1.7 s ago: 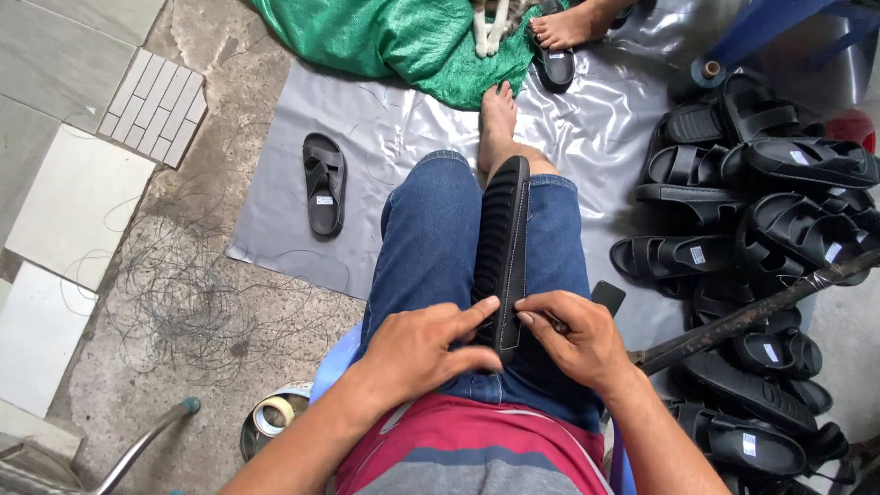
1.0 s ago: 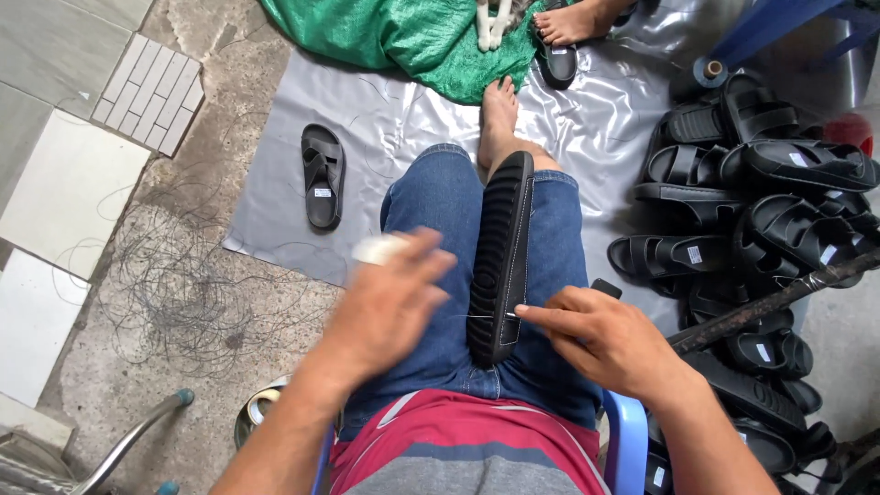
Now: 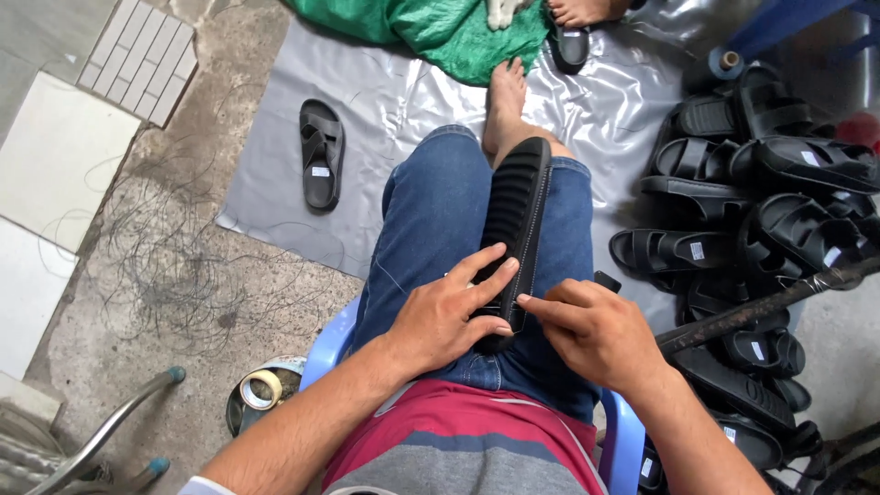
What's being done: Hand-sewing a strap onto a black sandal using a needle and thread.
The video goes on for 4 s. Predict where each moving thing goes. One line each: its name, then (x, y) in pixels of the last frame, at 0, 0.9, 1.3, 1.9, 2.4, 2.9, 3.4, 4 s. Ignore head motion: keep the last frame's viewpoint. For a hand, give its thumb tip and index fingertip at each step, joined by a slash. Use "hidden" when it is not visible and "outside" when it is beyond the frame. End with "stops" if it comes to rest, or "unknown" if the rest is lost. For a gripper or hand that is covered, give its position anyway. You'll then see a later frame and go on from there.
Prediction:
sewing awl needle: (520, 302) (515, 300) (538, 313) (579, 338) (531, 315) (538, 306) (547, 295) (557, 312)
thin sewing thread: hidden hidden hidden (547, 326) (513, 312) (533, 316) hidden hidden
left hand: (510, 329)/(518, 261) (489, 337)/(497, 345) (490, 317)/(524, 287) (533, 318)/(535, 309) (508, 336)/(511, 332) (484, 335)/(498, 326) (476, 388)/(490, 408) (473, 313)/(499, 289)
right hand: (550, 320)/(521, 304) (537, 323)/(523, 302) (533, 322)/(524, 299) (576, 344)/(561, 286) (530, 327)/(539, 318) (727, 251)/(727, 241) (529, 295)/(524, 283) (532, 303)/(529, 290)

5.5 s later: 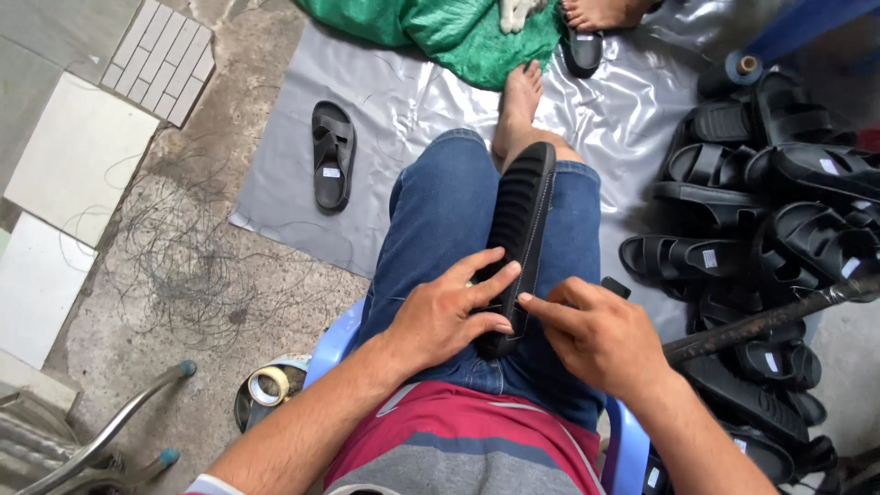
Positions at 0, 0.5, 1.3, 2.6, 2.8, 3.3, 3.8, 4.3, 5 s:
sewing awl needle: hidden (527, 290) (520, 297) (568, 327) (567, 323) (563, 314) (558, 303) (558, 309) (529, 294)
thin sewing thread: hidden hidden (509, 295) (519, 312) (533, 317) (516, 307) (505, 300) (493, 293) (495, 294)
left hand: (510, 323)/(517, 260) (520, 321)/(525, 257) (498, 301)/(507, 278) (504, 339)/(508, 336) (502, 341)/(506, 337) (472, 315)/(485, 299) (497, 338)/(504, 280) (433, 280)/(436, 290) (510, 317)/(521, 243)
right hand: (554, 320)/(525, 299) (543, 310)/(531, 297) (544, 315)/(531, 300) (547, 333)/(549, 332) (764, 267)/(779, 271) (541, 299)/(535, 291) (544, 293)/(531, 282) (554, 324)/(544, 278) (563, 309)/(528, 292)

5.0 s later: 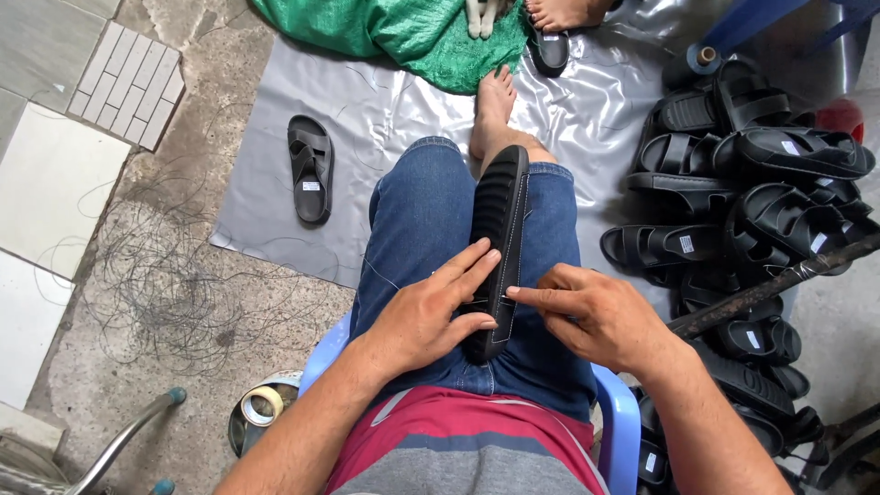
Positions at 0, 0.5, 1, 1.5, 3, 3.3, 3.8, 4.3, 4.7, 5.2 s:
sewing awl needle: (512, 298) (511, 295) (511, 292) (506, 294) (553, 294) hidden hidden hidden (537, 298) (541, 312)
thin sewing thread: (478, 301) hidden hidden hidden hidden (514, 318) (525, 318) (501, 307) (493, 304) (482, 299)
left hand: (494, 322)/(500, 250) (501, 318)/(506, 252) (509, 318)/(512, 249) (465, 341)/(468, 336) (513, 305)/(518, 299) (503, 313)/(509, 303) (495, 331)/(498, 328) (460, 317)/(468, 288) (470, 424)/(486, 436) (467, 306)/(495, 279)
right hand: (545, 310)/(510, 296) (543, 320)/(511, 296) (531, 307)/(517, 294) (533, 309)/(516, 298) (531, 296)/(524, 291) (535, 310)/(529, 334) (589, 319)/(591, 330) (529, 311)/(530, 304) (519, 288)/(517, 279) (529, 309)/(522, 299)

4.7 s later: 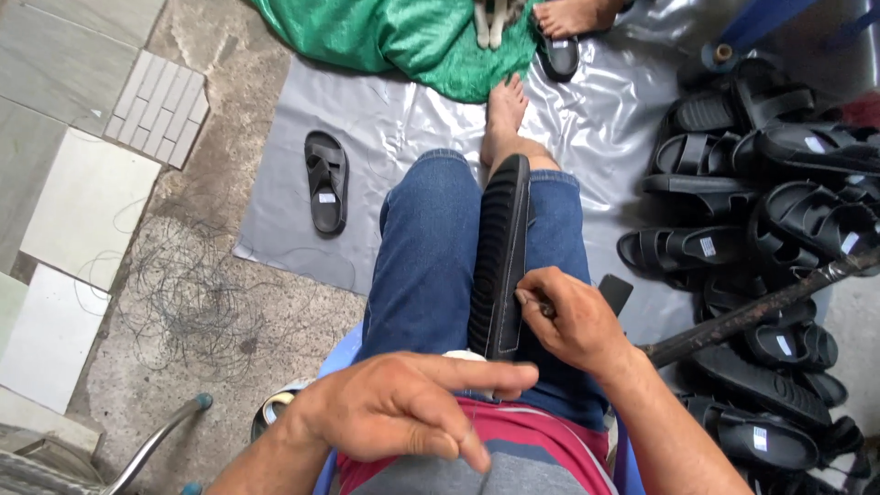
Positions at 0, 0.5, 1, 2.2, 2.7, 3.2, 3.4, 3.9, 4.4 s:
black sandal with ribbed sole: (500, 257) (505, 262) (499, 262) (505, 257) (506, 253) (497, 289) (494, 289) (493, 280) (493, 280)
sewing awl needle: (543, 307) (549, 321) (516, 302) hidden hidden (502, 328) (498, 324) (499, 314) (570, 306)
thin sewing thread: (497, 313) (485, 309) (472, 304) hidden hidden (478, 342) (471, 348) (486, 314) (527, 321)
left hand: (466, 433)/(482, 445) (472, 315)/(499, 289) (430, 287)/(430, 233) (508, 326)/(512, 261) (513, 325)/(516, 258) (458, 351)/(461, 343) (449, 367)/(456, 356) (477, 323)/(473, 301) (498, 341)/(510, 295)
right hand: (525, 297)/(522, 288) (536, 317)/(529, 308) (549, 320)/(526, 303) (550, 318)/(521, 297) (536, 310)/(523, 296) (534, 341)/(514, 329) (529, 337)/(515, 328) (528, 328)/(513, 318) (610, 345)/(570, 300)

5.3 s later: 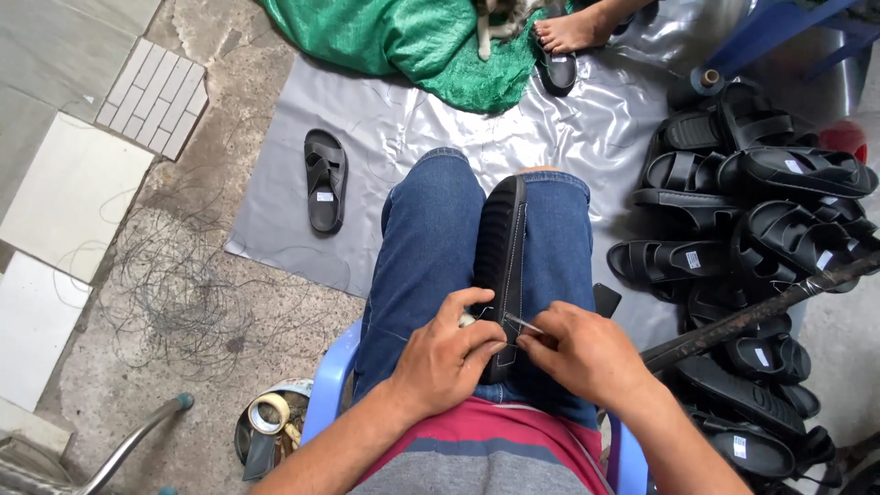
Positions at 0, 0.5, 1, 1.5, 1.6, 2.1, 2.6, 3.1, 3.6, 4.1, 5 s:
sewing awl needle: (525, 325) (533, 320) (541, 315) (540, 320) (538, 317) (510, 307) (509, 304) (512, 309) (514, 313) (517, 318) (585, 293)
thin sewing thread: (502, 316) (519, 328) (499, 321) (480, 315) (476, 314) hidden hidden hidden hidden (486, 338) (545, 308)
left hand: (498, 344)/(500, 339) (471, 330)/(479, 301) (466, 383)/(488, 362) (465, 322)/(489, 299) (430, 307)/(446, 301) (493, 332)/(498, 271) (495, 328)/(498, 264) (502, 327)/(502, 266) (513, 324)/(513, 267) (444, 361)/(447, 364) (507, 327)/(528, 288)
right hand: (525, 341)/(540, 346) (574, 313)/(565, 291) (518, 304)/(516, 297) (520, 314)/(515, 306) (530, 321)/(523, 304) (543, 319)/(516, 305) (548, 318)/(514, 303) (547, 322)/(515, 305) (531, 314)/(525, 306) (542, 335)/(526, 316) (621, 331)/(584, 287)

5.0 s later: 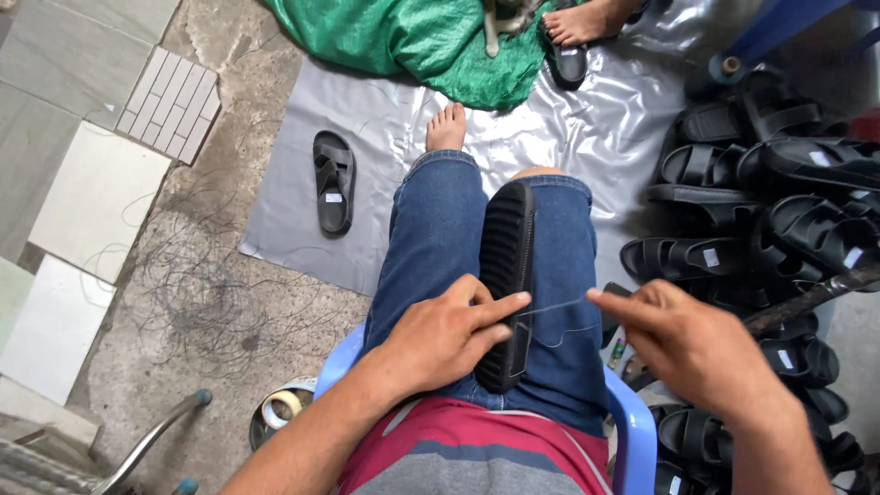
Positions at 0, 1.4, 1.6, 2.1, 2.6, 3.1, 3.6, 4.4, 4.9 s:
sewing awl needle: (588, 296) (536, 320) (555, 313) (554, 324) (522, 310) (521, 308) (524, 310) (515, 308) hidden
thin sewing thread: (546, 311) (515, 324) (510, 322) (498, 319) (484, 315) hidden hidden (492, 330) hidden
left hand: (506, 331)/(528, 291) (468, 330)/(476, 309) (475, 402)/(495, 423) (478, 333)/(510, 303) (454, 301)/(462, 259) (505, 335)/(504, 262) (515, 338)/(516, 265) (469, 357)/(475, 356) (489, 325)/(529, 288)
right hand: (626, 335)/(587, 289) (544, 327)/(545, 316) (535, 315)/(533, 306) (535, 317)/(527, 308) (554, 326)/(526, 309) (561, 325)/(525, 308) (549, 321)/(533, 311) (543, 327)/(527, 308) (548, 332)/(527, 305)

